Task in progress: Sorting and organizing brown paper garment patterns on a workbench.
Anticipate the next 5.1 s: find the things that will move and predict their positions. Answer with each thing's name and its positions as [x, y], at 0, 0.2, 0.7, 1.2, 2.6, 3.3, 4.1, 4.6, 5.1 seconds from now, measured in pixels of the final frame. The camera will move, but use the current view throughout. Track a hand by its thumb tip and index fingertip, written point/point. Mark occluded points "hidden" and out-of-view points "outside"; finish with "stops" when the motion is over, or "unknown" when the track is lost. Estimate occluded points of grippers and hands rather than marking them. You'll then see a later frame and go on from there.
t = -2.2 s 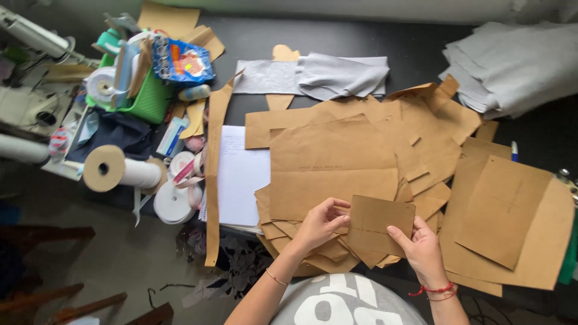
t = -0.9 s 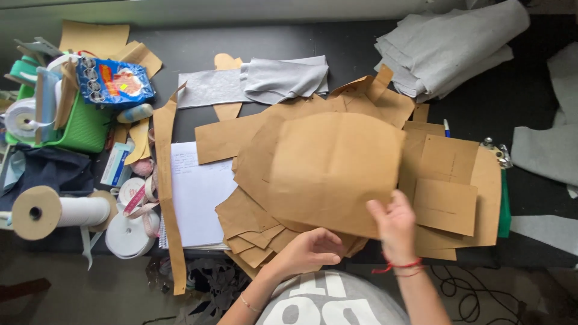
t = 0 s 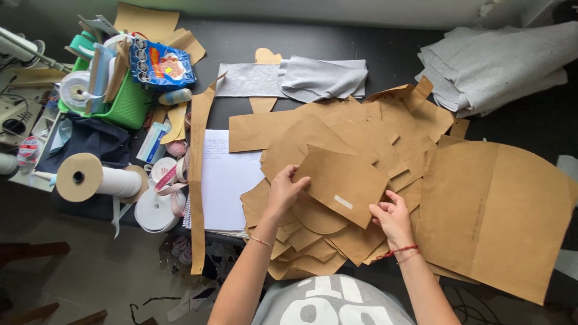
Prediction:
angular paper pattern with white label: [343, 183] [329, 193] [203, 180] [204, 187] stops
rounded paper sleeve pattern: [294, 149] [294, 149] [294, 149] [314, 168] [467, 214] [467, 214] [467, 214] [467, 214] hidden
rounded paper sleeve pattern: hidden hidden hidden hidden [292, 146] [343, 186] [550, 235] stops
brown paper trouser pattern: hidden hidden hidden hidden [334, 177] [334, 177] [334, 177] [334, 177] [461, 163]
left hand: [309, 179]/[302, 168] [291, 192]/[282, 179] [177, 187]/[161, 170] [270, 171]/[255, 153] [250, 181]/[249, 173] [362, 217]/[369, 197] [318, 232]/[326, 219] [328, 247]/[323, 212] [333, 222]/[338, 214]
right hand: [369, 207]/[386, 194] [350, 224]/[355, 218] [339, 229]/[336, 220] [360, 217]/[368, 205] [389, 206]/[397, 192] [371, 227]/[371, 211] [401, 225]/[396, 206] [408, 203]/[403, 198] [450, 192]/[470, 190]

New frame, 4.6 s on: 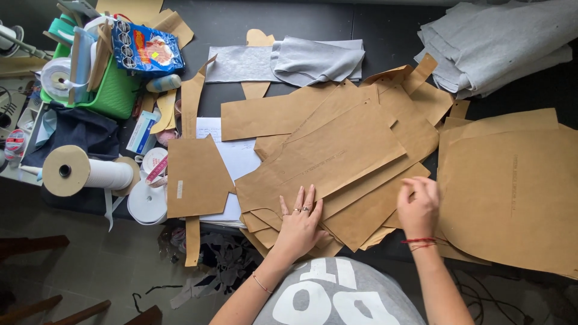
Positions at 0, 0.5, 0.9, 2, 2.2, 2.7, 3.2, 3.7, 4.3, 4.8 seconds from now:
brown paper trouser pattern: [325, 162] [462, 146] [495, 180] hidden hidden hidden hidden hidden hidden hidden
long rectangular paper waistband patterns: [266, 116] [266, 116] [266, 116] [266, 116] [266, 116] [373, 134] [350, 177] [345, 177] [370, 145] [304, 191]
left hand: [326, 234]/[320, 200] [330, 210]/[335, 202] [277, 181]/[263, 160] [302, 173]/[301, 156] [307, 166]/[301, 144] [309, 127]/[322, 125] [355, 208]/[349, 183] [348, 205]/[347, 188] [339, 193]/[338, 181] [254, 178]/[256, 170]
right hand: [407, 188]/[402, 183] [449, 176]/[470, 174] [450, 182]/[462, 170] [406, 193]/[406, 181] [370, 199]/[367, 187] [374, 187]/[379, 170] [367, 185]/[369, 176] [356, 188]/[362, 171] [357, 192]/[358, 188] [382, 199]/[382, 193]

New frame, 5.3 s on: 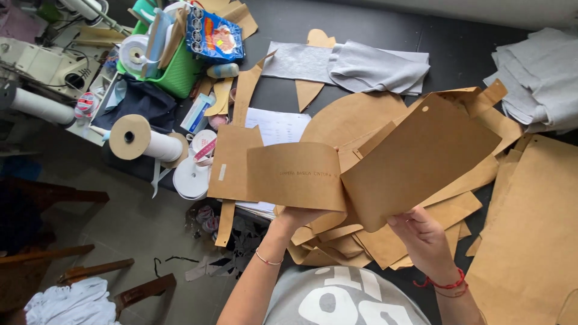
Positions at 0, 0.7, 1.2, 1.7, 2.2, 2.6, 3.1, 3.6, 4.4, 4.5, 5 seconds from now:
long rectangular paper waistband patterns: [352, 176] [284, 130] [246, 155] [532, 210] [556, 249] stops
small folded paper cuff pattern: [372, 143] [372, 143] [372, 143] [372, 143] [434, 200] [431, 223] [427, 229] [423, 228] [543, 246] [553, 244] [553, 244]
left hand: [343, 204]/[327, 182] [263, 173]/[254, 153] [243, 135]/[241, 111] [417, 162]/[409, 124] [409, 206]/[420, 210] [417, 257]/[417, 250] [401, 216]/[392, 196] [398, 212]/[399, 208] [366, 235]/[358, 191] [334, 201]/[330, 185] [335, 204]/[334, 200]
right hand: [395, 222]/[388, 213] [373, 220]/[366, 205] [392, 240]/[388, 225] [528, 232]/[574, 225] [511, 210]/[500, 198] [439, 218]/[449, 201] [452, 217]/[450, 219] [447, 218]/[439, 222] [569, 245]/outside [508, 230]/[516, 222] [446, 229]/[452, 225]

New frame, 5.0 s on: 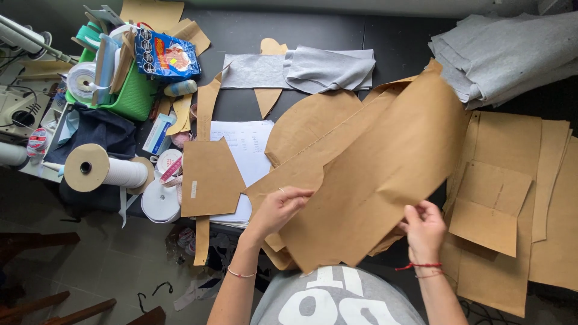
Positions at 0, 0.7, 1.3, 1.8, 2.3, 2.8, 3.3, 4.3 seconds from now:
brown paper trouser pattern: [375, 176] [521, 206] hidden hidden hidden hidden hidden hidden
brown paper trouser pattern: [303, 167] [371, 154] [517, 201] [525, 104] stops
large flared paper sleeve pattern: [303, 119] [303, 119] [303, 119] [341, 167] [462, 177] [534, 221] [573, 232] [573, 232]
rectangular brown paper band pattern: hidden hidden hidden hidden [295, 193] [345, 203] [344, 199] [362, 183]
left hand: [302, 201]/[302, 197] [289, 184]/[294, 180] [298, 205]/[287, 194] [304, 201]/[307, 199] [353, 192]/[353, 179] [289, 198]/[269, 172] [277, 194]/[277, 185] [284, 208]/[280, 192]
right hand: [409, 207]/[414, 202] [473, 204]/[481, 192] [536, 239]/outside [408, 185]/[440, 161] [504, 230]/[508, 224] [564, 241]/outside [378, 221]/[390, 196] [396, 221]/[399, 207]

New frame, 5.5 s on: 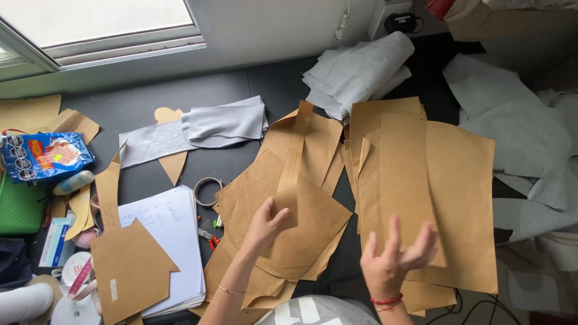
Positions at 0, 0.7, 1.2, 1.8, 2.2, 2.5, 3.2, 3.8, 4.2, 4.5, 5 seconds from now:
narrow brown paper strip: [292, 172] [311, 216] [342, 208] [438, 179] [417, 176] [402, 195] stops
folded paper hood pattern: [303, 221] [303, 221] [303, 221] [303, 221] [262, 211] [262, 216] [337, 194] [272, 221] [268, 215] [151, 240] [113, 283]
left hand: [286, 211]/[277, 213] [296, 257]/[291, 237] [301, 260]/[302, 239] [240, 261]/[229, 247] [251, 241]/[250, 235] [273, 217]/[267, 217] [254, 259]/[240, 241] [247, 246]/[256, 228] [244, 254]/[241, 230] [102, 287]/[90, 267] [264, 276]/[247, 240]
right hand: [372, 234]/[393, 222] [334, 238]/[340, 224] [347, 225]/[359, 228] [439, 208]/[456, 191] [412, 207]/[437, 190] [338, 236]/[335, 194] [390, 214]/[393, 216] [329, 246]/[331, 236] [313, 263]/[303, 248] [330, 247]/[323, 237] [305, 240]/[308, 228]

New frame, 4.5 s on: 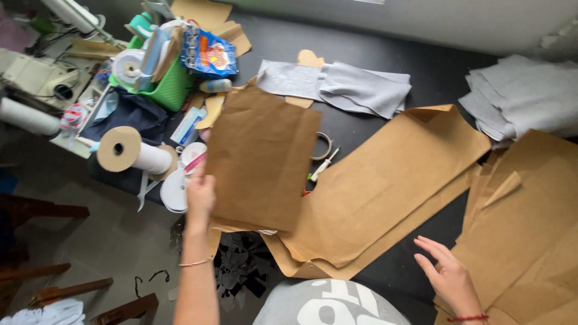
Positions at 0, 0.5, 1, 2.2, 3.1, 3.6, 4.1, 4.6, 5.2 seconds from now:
brown paper trouser pattern: [549, 149] [549, 149] [549, 149] [549, 149] [549, 149] [549, 149] [549, 149] [564, 154] [576, 163]
rectangular brown paper band pattern: [515, 230] [515, 230] [515, 230] [515, 230] [515, 230] [515, 230] [521, 243] [534, 235] [547, 248]
folded paper hood pattern: [260, 162] [219, 180] [219, 180] [219, 180] [219, 180] [219, 180] hidden hidden hidden
long brown paper garment pattern: [415, 217] [415, 217] [415, 217] [368, 186] [233, 172] [261, 148] stops
left hand: [212, 179]/[210, 159] [340, 246]/[339, 207] [334, 241]/[362, 222] [349, 282]/[344, 220] [258, 232]/[259, 197] [361, 229]/[382, 200] [460, 262]/[451, 231] [521, 253]/[497, 239] [571, 286]/[557, 266]
right hand: [418, 258]/[414, 244] [396, 237]/[399, 227] [409, 243]/[421, 232] [378, 207]/[417, 176] [302, 212]/[297, 187] [473, 282]/[472, 268] outside outside outside

